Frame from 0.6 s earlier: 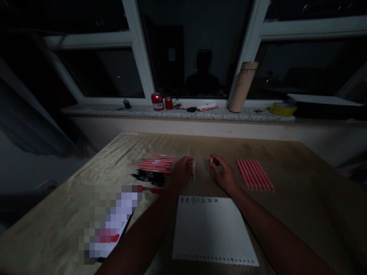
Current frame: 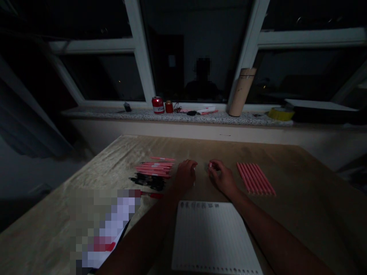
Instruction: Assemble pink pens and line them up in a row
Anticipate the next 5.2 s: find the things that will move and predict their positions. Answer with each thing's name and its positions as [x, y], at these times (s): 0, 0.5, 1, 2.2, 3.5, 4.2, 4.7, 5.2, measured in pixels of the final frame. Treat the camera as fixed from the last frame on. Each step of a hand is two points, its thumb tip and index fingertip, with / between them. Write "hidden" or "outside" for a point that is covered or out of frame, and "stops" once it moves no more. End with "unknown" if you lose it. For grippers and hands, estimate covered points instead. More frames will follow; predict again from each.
pink pen rear barrel: [211, 166] [213, 164] [212, 163] [211, 164] [205, 169] [206, 170] [199, 164] [199, 168]
white pen refill: [194, 179] [194, 179] [194, 179] [194, 171] [200, 151] [206, 161] [197, 156] [197, 157]
left hand: [193, 167]/[196, 166] [194, 167]/[198, 166] [193, 167]/[196, 166] [192, 178]/[190, 174] [201, 165]/[199, 165] [204, 168]/[205, 166] [200, 162]/[200, 163] [200, 164]/[200, 165]
right hand: [211, 168]/[210, 163] [214, 165]/[217, 154] [213, 165]/[214, 158] [213, 166]/[214, 158] [207, 172]/[205, 165] [206, 172]/[206, 165] [208, 174]/[204, 173] [208, 178]/[207, 181]

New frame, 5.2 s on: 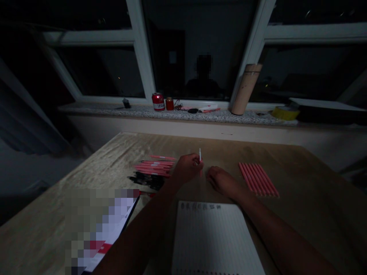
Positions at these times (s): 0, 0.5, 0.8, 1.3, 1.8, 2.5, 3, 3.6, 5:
pink pen rear barrel: [201, 168] [202, 169] [202, 170] [209, 175] [210, 175] [209, 174] [207, 170] [207, 169] [207, 166]
white pen refill: [200, 157] [203, 159] [204, 160] [213, 166] [214, 166] [212, 167] [210, 160] [206, 159] [207, 158]
left hand: [201, 164]/[202, 164] [202, 165]/[203, 164] [203, 167]/[203, 165] [212, 173]/[213, 172] [213, 173]/[215, 173] [212, 172]/[213, 172] [211, 168]/[212, 165] [207, 165]/[207, 163] [203, 138]/[202, 138]
right hand: [210, 178]/[208, 181] [210, 177]/[210, 179] [211, 172]/[207, 171] [222, 155]/[221, 153] [220, 156]/[219, 154] [217, 160]/[216, 156] [212, 164]/[211, 158] [206, 172]/[206, 168] [206, 171]/[206, 170]

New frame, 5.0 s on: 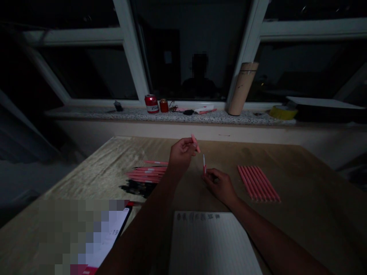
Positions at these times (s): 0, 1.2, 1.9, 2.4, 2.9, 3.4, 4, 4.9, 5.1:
pink pen front barrel: [196, 144] [203, 152] [204, 157] stops
left hand: [198, 144]/[198, 143] [205, 155]/[204, 153] [206, 161]/[206, 157] [207, 163]/[206, 157] [206, 163]/[204, 156] [208, 164]/[206, 160] [207, 165]/[207, 159] [206, 165]/[206, 163] [206, 166]/[207, 163]

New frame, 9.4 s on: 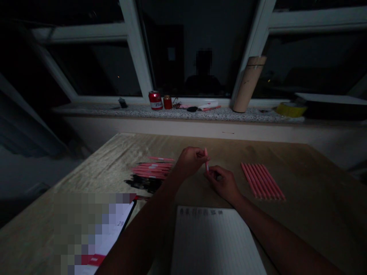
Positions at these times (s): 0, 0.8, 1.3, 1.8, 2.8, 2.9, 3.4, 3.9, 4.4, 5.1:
pink pen rear barrel: [208, 169] [207, 169] [207, 169] [208, 169] [209, 168] [211, 164] [218, 164] stops
pink pen front barrel: [206, 156] [207, 155] [206, 155] [204, 154] [202, 153] [198, 155] [207, 177] stops
right hand: [207, 174]/[206, 173] [208, 174]/[206, 174] [207, 175]/[207, 174] [207, 174]/[207, 173] [211, 171]/[211, 169] [215, 167]/[216, 165] [220, 163]/[222, 157] stops

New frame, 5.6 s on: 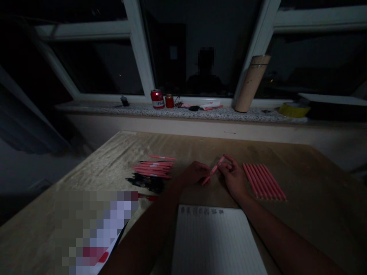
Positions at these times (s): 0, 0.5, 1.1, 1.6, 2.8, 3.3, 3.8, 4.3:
pink pen rear barrel: [219, 163] [218, 164] [219, 164] [219, 164] [219, 165] [219, 164] [238, 165] [262, 196]
pink pen front barrel: [208, 177] [207, 178] [209, 177] [208, 177] [208, 178] [208, 178] [220, 177] [244, 205]
left hand: [214, 173]/[209, 182] [213, 173]/[208, 182] [214, 173]/[209, 182] [213, 173]/[209, 181] [214, 173]/[209, 181] [214, 173]/[210, 181] [211, 166]/[212, 174] [226, 191]/[220, 191]
right hand: [220, 164]/[223, 156] [220, 164]/[222, 158] [220, 164]/[223, 157] [221, 164]/[223, 156] [221, 164]/[223, 156] [220, 164]/[222, 158] [225, 166]/[227, 171] [229, 205]/[240, 206]

